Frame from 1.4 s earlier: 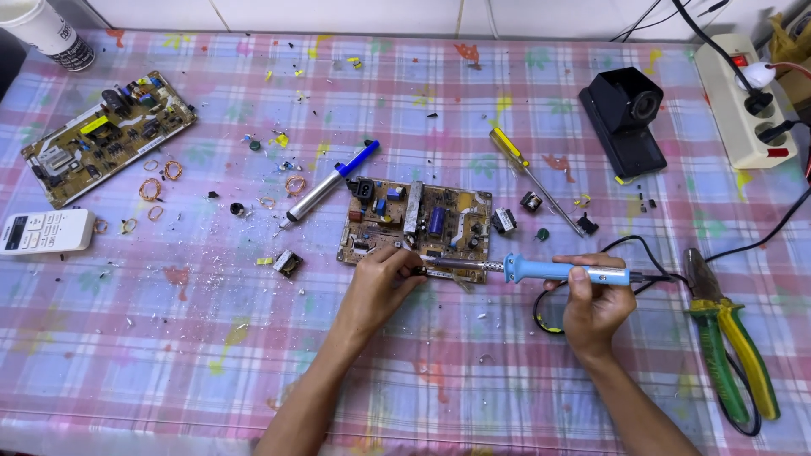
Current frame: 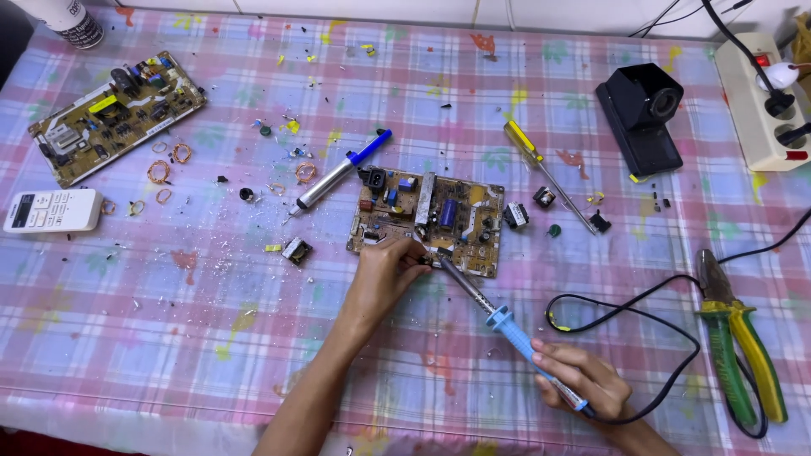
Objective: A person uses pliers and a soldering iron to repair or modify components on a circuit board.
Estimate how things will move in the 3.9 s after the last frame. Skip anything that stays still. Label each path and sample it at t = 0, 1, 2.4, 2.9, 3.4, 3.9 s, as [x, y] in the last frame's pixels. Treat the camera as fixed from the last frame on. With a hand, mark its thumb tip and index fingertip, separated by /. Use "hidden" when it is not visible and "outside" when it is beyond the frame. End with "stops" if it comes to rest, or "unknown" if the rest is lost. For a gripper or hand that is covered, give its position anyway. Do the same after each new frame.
right hand: [539, 374]/[539, 354] [528, 386]/[526, 368] [537, 380]/[536, 362] [541, 376]/[538, 356] [529, 376]/[525, 358] [532, 377]/[530, 360]

